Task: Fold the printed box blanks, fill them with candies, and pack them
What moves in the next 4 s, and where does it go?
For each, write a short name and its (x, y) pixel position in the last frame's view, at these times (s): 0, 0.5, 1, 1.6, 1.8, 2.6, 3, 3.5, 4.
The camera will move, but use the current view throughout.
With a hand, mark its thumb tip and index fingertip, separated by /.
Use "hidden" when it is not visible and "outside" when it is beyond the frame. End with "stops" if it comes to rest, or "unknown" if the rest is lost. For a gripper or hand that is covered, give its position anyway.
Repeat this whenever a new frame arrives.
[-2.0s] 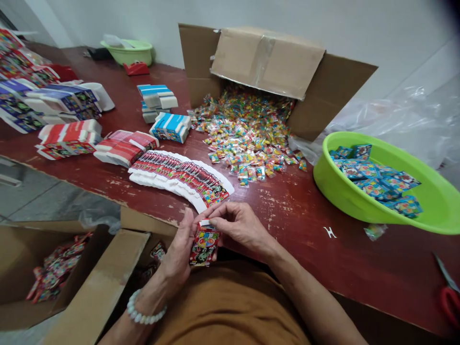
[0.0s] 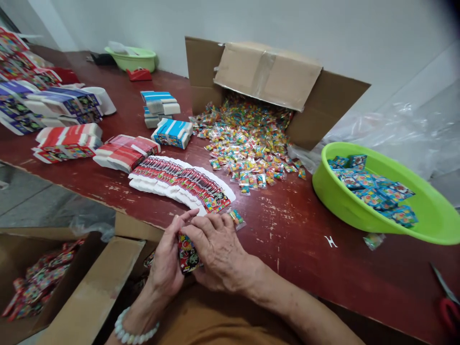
red printed candy box: (188, 252) (163, 253) hidden hidden hidden hidden hidden hidden hidden
red printed candy box: (216, 200) (216, 200) (220, 198) (217, 238) (209, 229) (218, 245) (213, 245) (211, 244) (208, 246)
left hand: (183, 215)/(196, 209) (159, 242)/(156, 233) (192, 219)/(180, 197) (230, 258)/(231, 248) (230, 235)/(225, 235) (214, 227)/(209, 224) (207, 220)/(220, 223) (205, 218)/(222, 231) (208, 219)/(221, 221)
right hand: (199, 262)/(182, 226) (212, 211)/(225, 187) (233, 189)/(239, 194) (223, 221)/(220, 202) (219, 232)/(217, 207) (218, 221)/(224, 217) (219, 220)/(219, 223) (212, 222)/(214, 226) (212, 225)/(211, 235)

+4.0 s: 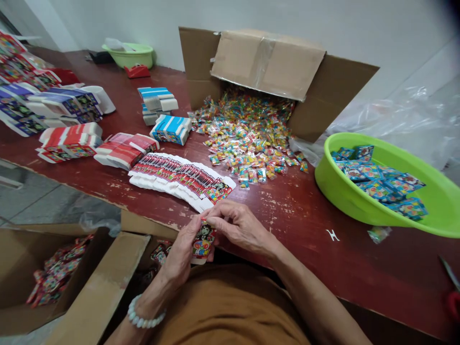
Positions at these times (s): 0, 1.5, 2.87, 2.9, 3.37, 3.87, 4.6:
red printed candy box: (203, 241) (201, 240) (189, 254) (189, 254) hidden hidden hidden
red printed candy box: (217, 192) (217, 192) (217, 192) (217, 192) (217, 192) (216, 198) (211, 231)
left hand: (204, 215)/(219, 216) (210, 249)/(212, 227) (195, 217)/(206, 216) (196, 219)/(205, 217) (109, 245)/(110, 239) (173, 206)/(172, 195) (229, 242)/(227, 244)
right hand: (208, 220)/(207, 230) (208, 233)/(208, 232) (202, 243)/(192, 241) (201, 246)/(191, 241) (222, 196)/(231, 182) (228, 187)/(233, 185) (220, 201)/(216, 204)

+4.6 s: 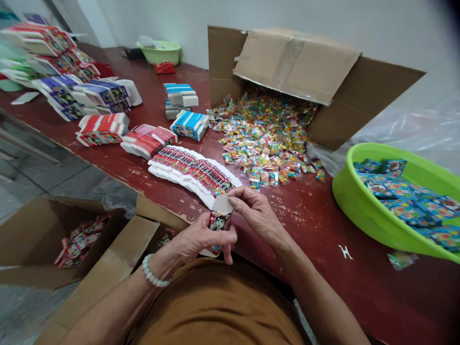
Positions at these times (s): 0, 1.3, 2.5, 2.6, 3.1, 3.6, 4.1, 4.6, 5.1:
red printed candy box: (219, 225) (217, 227) (238, 220) (236, 219) (230, 227) (222, 237) (232, 250) (222, 215) (220, 239)
left hand: (236, 239)/(233, 241) (223, 217)/(215, 209) unknown
right hand: (230, 198)/(227, 200) (224, 211)/(225, 209) (237, 205)/(234, 210) (235, 197)/(230, 207) unknown

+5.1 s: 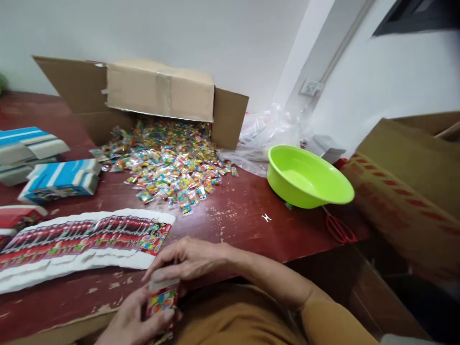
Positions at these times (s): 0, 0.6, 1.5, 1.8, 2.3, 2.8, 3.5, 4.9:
red printed candy box: (162, 305) (141, 287) (159, 284) (147, 288) (139, 301) (130, 305) outside hidden
red printed candy box: (155, 238) (155, 238) (155, 238) (155, 238) (155, 238) (155, 238) (155, 238) (146, 270)
small clear candy packet: hidden (185, 205) (153, 258) hidden hidden hidden hidden hidden
right hand: (161, 262)/(153, 263) (186, 202)/(183, 200) (154, 249)/(159, 246) (155, 254)/(152, 260) (143, 271)/(142, 274) (123, 284)/(139, 276) (165, 237)/(166, 219) (149, 264)/(150, 261)

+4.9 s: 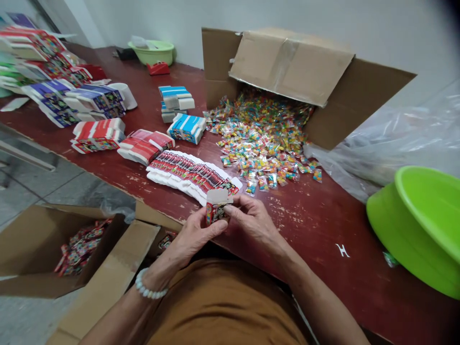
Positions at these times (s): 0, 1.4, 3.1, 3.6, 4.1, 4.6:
red printed candy box: (217, 213) (208, 230) (193, 247) (213, 240) (215, 246) (203, 251)
small clear candy packet: hidden hidden (231, 209) (224, 229) hidden hidden
left hand: (227, 221)/(224, 211) (203, 209)/(219, 221) (206, 250)/(206, 243) (224, 247)/(223, 228) (212, 227)/(218, 221) (196, 230)/(208, 221)
right hand: (223, 210)/(222, 208) (208, 210)/(213, 212) (237, 204)/(236, 199) (224, 224)/(221, 225) (213, 230)/(213, 227) (208, 233)/(205, 233)

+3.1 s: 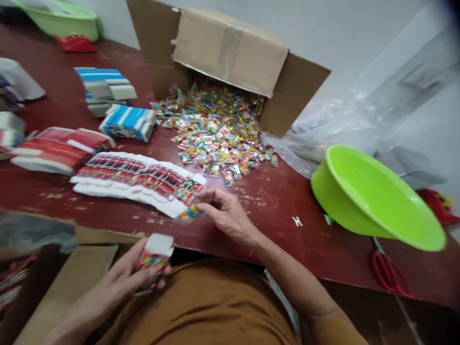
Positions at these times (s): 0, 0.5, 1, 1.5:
red printed candy box: (152, 264) (175, 249) (173, 258) (155, 271)
small clear candy packet: (191, 211) (185, 234) hidden hidden
left hand: (167, 262)/(169, 253) (186, 254)/(186, 233) (170, 235)/(180, 227) (149, 245)/(166, 230)
right hand: (197, 203)/(196, 198) (184, 229)/(181, 230) (170, 239)/(173, 235) (166, 243)/(164, 244)

